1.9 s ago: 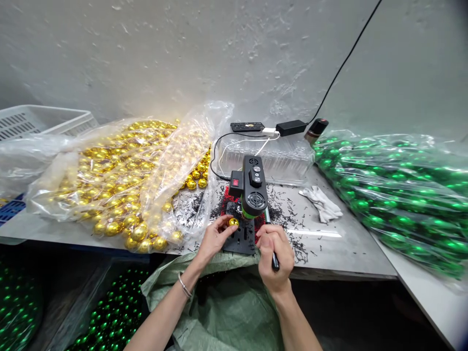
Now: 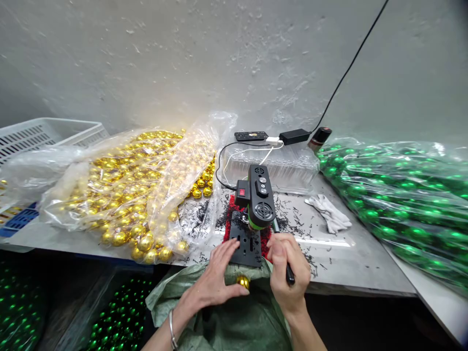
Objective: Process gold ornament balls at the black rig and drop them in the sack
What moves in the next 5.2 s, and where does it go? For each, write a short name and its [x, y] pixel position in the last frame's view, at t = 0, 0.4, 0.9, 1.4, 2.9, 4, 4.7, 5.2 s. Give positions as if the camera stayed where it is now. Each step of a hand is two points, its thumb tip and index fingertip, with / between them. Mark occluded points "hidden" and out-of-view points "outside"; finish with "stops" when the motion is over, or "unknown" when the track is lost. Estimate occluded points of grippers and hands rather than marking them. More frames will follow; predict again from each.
gold ornament ball: hidden hidden [221, 227] [244, 237] [236, 265] hidden hidden hidden
left hand: [245, 283]/[239, 242] [211, 193]/[214, 187] [221, 223]/[223, 215] [247, 240]/[245, 230] [240, 266]/[234, 236] [243, 237]/[241, 227] [248, 243]/[247, 231] [248, 242]/[247, 231]
right hand: [277, 245]/[270, 261] [274, 249]/[268, 264] [272, 251]/[266, 267] [271, 253]/[264, 266] [276, 243]/[270, 259] [272, 250]/[265, 263] [267, 259]/[258, 265] [264, 259]/[256, 266]

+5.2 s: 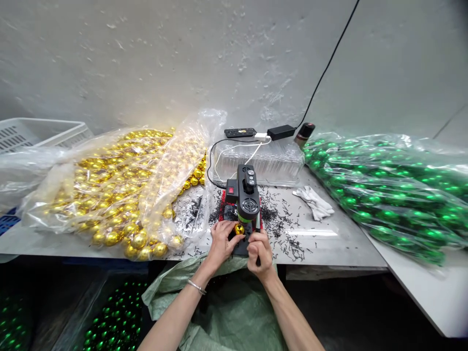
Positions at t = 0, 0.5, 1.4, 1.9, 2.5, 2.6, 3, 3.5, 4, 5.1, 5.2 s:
gold ornament ball: [239, 228] [237, 257] hidden hidden hidden hidden hidden hidden hidden hidden hidden
gold ornament ball: hidden hidden [219, 219] [236, 228] [240, 229] [240, 228] [240, 229] [232, 266] hidden hidden hidden
left hand: [242, 232]/[241, 223] [227, 245]/[220, 219] [224, 223]/[224, 213] [239, 233]/[238, 225] [243, 234]/[241, 224] [243, 234]/[241, 224] [243, 234]/[241, 224] [223, 228]/[225, 218] [202, 183]/[202, 180] [239, 232]/[238, 224] [240, 233]/[240, 226]
right hand: [256, 245]/[249, 252] [265, 228]/[259, 243] [263, 233]/[258, 247] [263, 234]/[257, 247] [260, 241]/[254, 249] [258, 244]/[251, 251] [257, 245]/[250, 252] [264, 233]/[259, 247] [262, 235]/[257, 250] stops

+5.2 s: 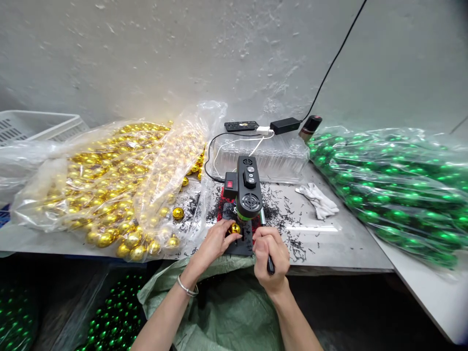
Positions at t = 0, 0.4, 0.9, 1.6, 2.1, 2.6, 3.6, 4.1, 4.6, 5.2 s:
gold ornament ball: [235, 228] [236, 229] [238, 228] [238, 228] [240, 267] hidden hidden hidden hidden hidden
gold ornament ball: [178, 214] [178, 214] [178, 214] [178, 214] [178, 214] [198, 219] [237, 228] [238, 228] [239, 228] [235, 259]
left hand: [239, 234]/[239, 225] [238, 234]/[237, 224] [242, 233]/[239, 223] [241, 233]/[239, 223] [233, 254]/[231, 229] unknown
right hand: [259, 241]/[254, 254] [260, 242]/[255, 255] [259, 244]/[254, 256] [255, 249]/[248, 255] [265, 234]/[260, 251] [262, 238]/[256, 253] [263, 237]/[257, 251] [258, 247]/[250, 255] [256, 250]/[248, 254] [265, 233]/[259, 249]

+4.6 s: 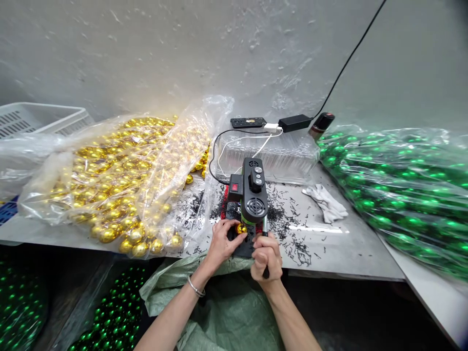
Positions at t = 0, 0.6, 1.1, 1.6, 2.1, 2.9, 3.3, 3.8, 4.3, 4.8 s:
gold ornament ball: [242, 229] [237, 262] hidden hidden hidden hidden hidden hidden hidden hidden
gold ornament ball: hidden hidden hidden [221, 221] [233, 225] [241, 228] [242, 229] [242, 228] [236, 252] hidden
left hand: [243, 233]/[239, 224] [240, 258]/[238, 237] [197, 184]/[197, 183] [221, 219]/[222, 215] [237, 227]/[233, 219] [242, 233]/[240, 222] [242, 234]/[240, 222] [242, 233]/[240, 222] [239, 253]/[236, 232] [207, 192]/[205, 188]
right hand: [260, 254]/[251, 257] [271, 239]/[264, 256] [266, 245]/[258, 259] [269, 241]/[261, 258] [274, 234]/[266, 254] [270, 242]/[262, 257] [261, 252]/[253, 259] [259, 253]/[251, 257] [271, 238]/[264, 255] [269, 243]/[261, 258]

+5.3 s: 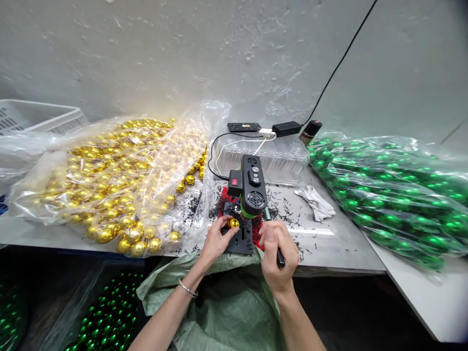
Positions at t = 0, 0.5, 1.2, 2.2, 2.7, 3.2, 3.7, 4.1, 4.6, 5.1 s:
gold ornament ball: [234, 223] [239, 226] [239, 228] [223, 294] hidden hidden hidden hidden hidden hidden
gold ornament ball: hidden hidden hidden hidden [216, 218] [234, 225] [240, 229] [240, 226] [239, 227] [232, 250]
left hand: [237, 227]/[234, 219] [243, 233]/[240, 221] [243, 233]/[240, 221] [189, 188]/[187, 184] [219, 214]/[217, 207] [237, 225]/[233, 218] [244, 233]/[241, 222] [244, 233]/[242, 221] [244, 233]/[242, 222] [231, 247]/[233, 228]
right hand: [269, 233]/[261, 247] [265, 239]/[259, 251] [258, 247]/[249, 253] [265, 237]/[259, 252] [266, 237]/[259, 251] [269, 232]/[263, 248] [267, 236]/[261, 250] [259, 246]/[252, 252] [257, 247]/[249, 253] [269, 231]/[262, 247]

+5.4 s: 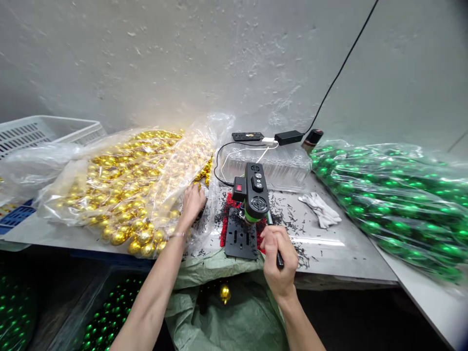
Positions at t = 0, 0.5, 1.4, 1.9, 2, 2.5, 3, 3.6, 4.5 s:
gold ornament ball: hidden [204, 192] [244, 233] [244, 233] [243, 233] [245, 257] hidden hidden hidden
gold ornament ball: [187, 218] [187, 218] [187, 218] [187, 218] [187, 218] [187, 218] [196, 213] [244, 230] [244, 232]
left hand: [206, 191]/[205, 190] [208, 190]/[208, 190] [245, 238]/[243, 228] [245, 239]/[243, 228] [245, 238]/[243, 228] [238, 256]/[235, 236] [201, 217]/[199, 208] [246, 234]/[242, 225] [244, 238]/[244, 228]
right hand: [269, 238]/[263, 251] [271, 237]/[264, 251] [268, 241]/[262, 252] [263, 250]/[255, 255] [261, 251]/[253, 255] [271, 235]/[266, 250] [269, 239]/[262, 252] [274, 231]/[267, 247] [270, 240]/[264, 252]

